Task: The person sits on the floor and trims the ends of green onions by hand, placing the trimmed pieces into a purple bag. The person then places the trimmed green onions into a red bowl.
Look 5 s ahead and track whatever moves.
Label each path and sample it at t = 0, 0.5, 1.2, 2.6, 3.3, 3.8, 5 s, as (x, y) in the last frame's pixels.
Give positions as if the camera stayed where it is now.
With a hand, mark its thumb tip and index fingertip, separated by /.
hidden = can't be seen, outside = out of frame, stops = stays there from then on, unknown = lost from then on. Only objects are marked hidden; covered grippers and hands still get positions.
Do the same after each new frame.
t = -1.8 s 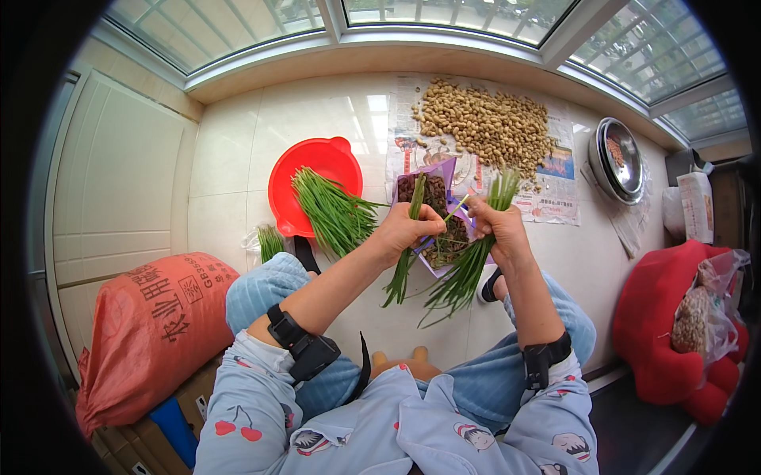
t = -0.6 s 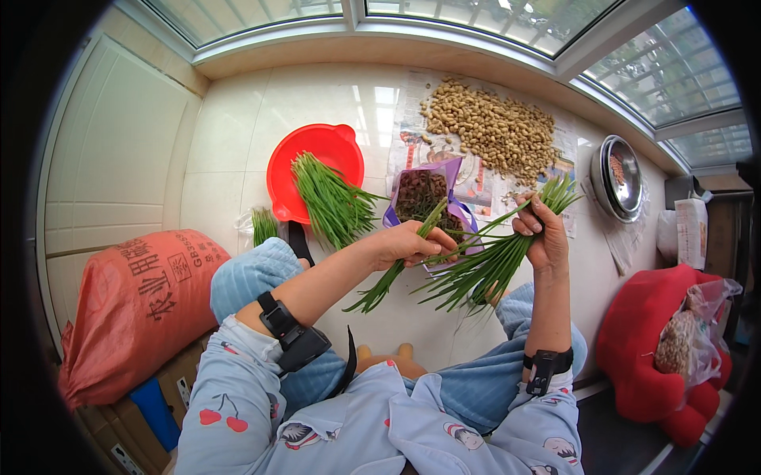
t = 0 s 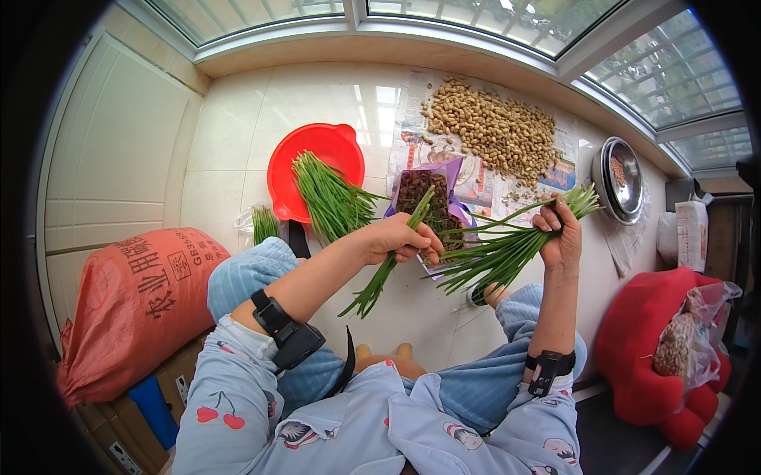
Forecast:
large bunch of green onions: (530, 240) (535, 238) (509, 239) (485, 243) (494, 248) (470, 248) (472, 249)
small bunch of green onions: (392, 254) (391, 251) (405, 247) (409, 238) stops
left hand: (429, 243)/(437, 249) (422, 249)/(429, 246) (430, 236)/(440, 231) (449, 217)/(450, 223) (434, 217)/(437, 214) (441, 229)/(444, 226) (446, 230)/(445, 234)
right hand: (560, 199)/(556, 197) (567, 199)/(562, 198) (519, 201)/(511, 208) (490, 200)/(485, 201) (484, 209)/(480, 204) (459, 213)/(461, 212) (465, 210)/(464, 210)

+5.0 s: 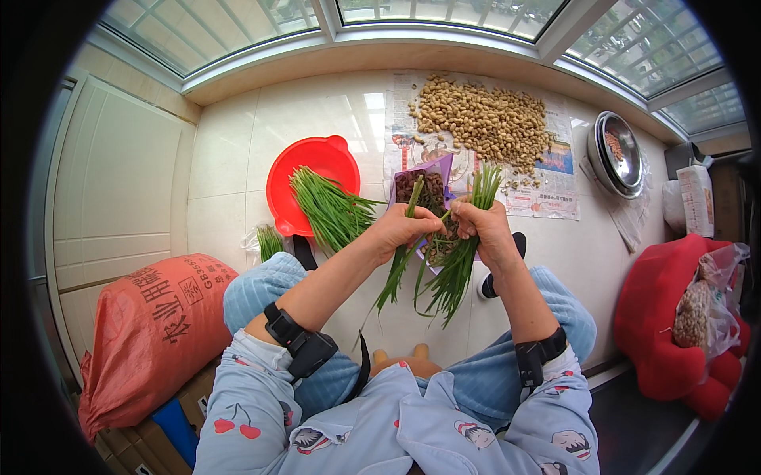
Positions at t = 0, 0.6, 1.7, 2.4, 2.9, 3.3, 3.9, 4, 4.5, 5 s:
left hand: (441, 227)/(441, 231) (436, 227)/(433, 229) (438, 226)/(430, 230) (439, 230)/(427, 232) (434, 235)/(424, 235) (435, 233)/(423, 234) (435, 239)/(422, 239) (435, 236)/(423, 237) (440, 227)/(437, 232) (441, 230)/(442, 238)
right hand: (457, 204)/(457, 205) (454, 208)/(455, 210) (452, 212)/(451, 213) (452, 207)/(452, 215) (443, 217)/(447, 221) (458, 204)/(461, 211) (452, 211)/(453, 215) (459, 206)/(461, 211) (457, 212)/(451, 207) (455, 207)/(452, 208)

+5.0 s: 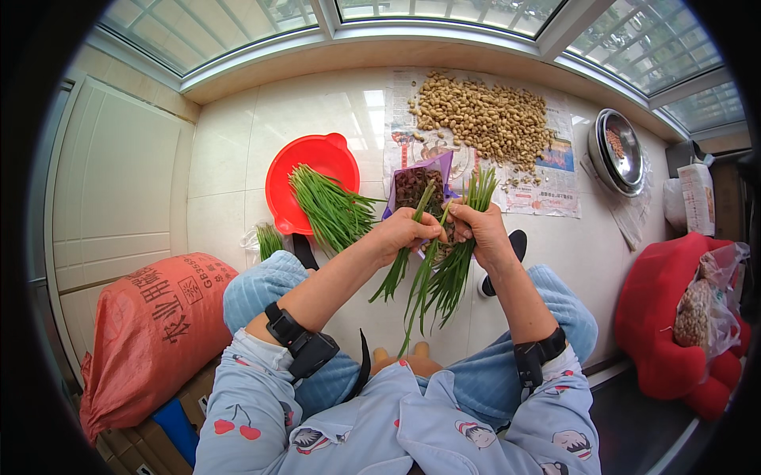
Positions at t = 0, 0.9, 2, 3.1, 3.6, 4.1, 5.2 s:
right hand: (455, 206)/(452, 207) (453, 203)/(449, 204) (455, 205)/(449, 203) (448, 213)/(448, 217) (448, 213)/(450, 220) (452, 206)/(451, 214) (473, 196)/(475, 197)

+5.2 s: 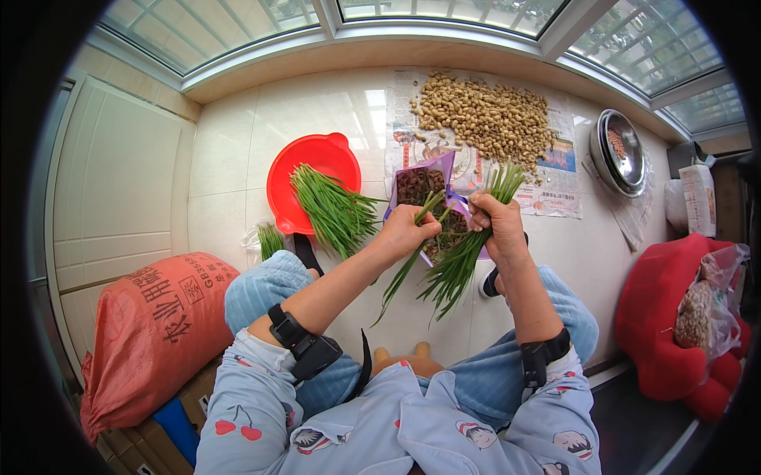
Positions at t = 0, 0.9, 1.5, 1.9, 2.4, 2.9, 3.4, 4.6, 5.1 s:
right hand: (475, 196)/(477, 198) (455, 205)/(453, 208) (457, 204)/(455, 208) (456, 206)/(454, 208) (455, 210)/(455, 214) (454, 209)/(454, 214) (456, 207)/(456, 207) (450, 209)/(450, 213) (443, 214)/(447, 218)

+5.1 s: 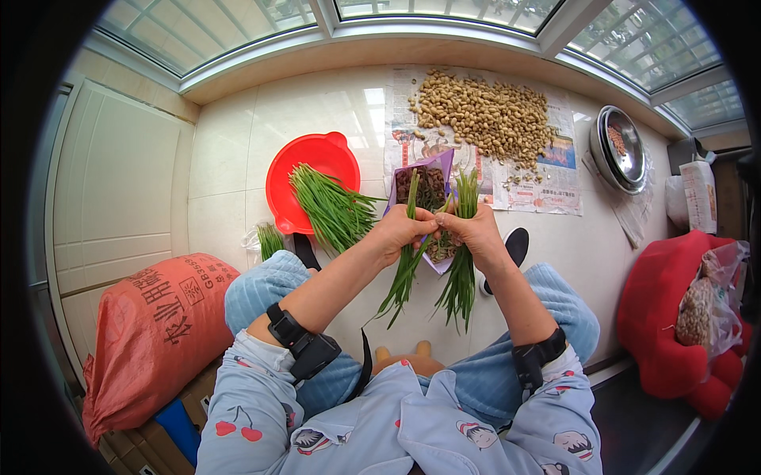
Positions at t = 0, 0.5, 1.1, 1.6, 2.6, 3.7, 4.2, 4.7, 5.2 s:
large bunch of green onions: (464, 247) (480, 237) (471, 239) (459, 249) (459, 250) (461, 248) (461, 248) (469, 245) (471, 231)
right hand: (442, 213)/(445, 216) (473, 189)/(473, 197) (453, 207)/(455, 211) (445, 218)/(445, 218) (447, 212)/(446, 220) (454, 205)/(454, 209) (444, 212)/(446, 212) (460, 195)/(459, 203) (462, 192)/(456, 198)

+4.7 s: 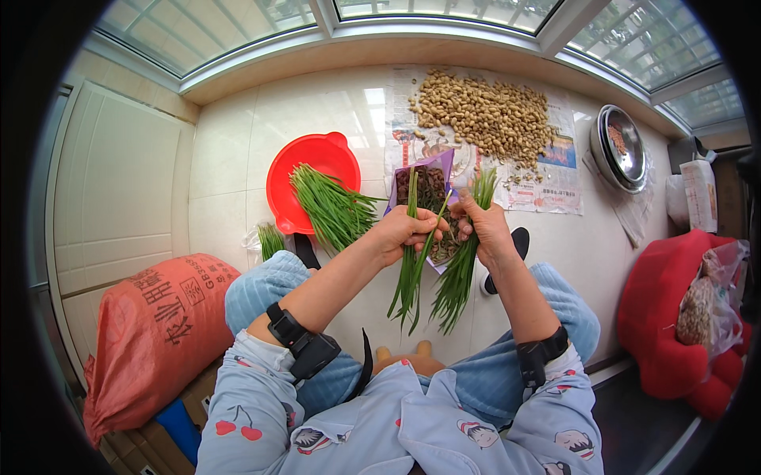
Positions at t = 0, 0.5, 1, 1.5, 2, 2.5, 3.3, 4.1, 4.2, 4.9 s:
left hand: (437, 222)/(443, 228) (442, 236)/(445, 233) (424, 209)/(432, 214) (447, 226)/(443, 225) (440, 229)/(436, 228) (440, 227)/(433, 226) (434, 221)/(431, 221) (442, 219)/(442, 227) (441, 219)/(443, 228) (436, 213)/(443, 222)
right hand: (460, 195)/(459, 203) (463, 191)/(456, 198) (475, 193)/(469, 195) (458, 201)/(458, 205) (455, 211)/(457, 216) (446, 216)/(449, 222) (465, 199)/(468, 205) (451, 207)/(450, 211) stops

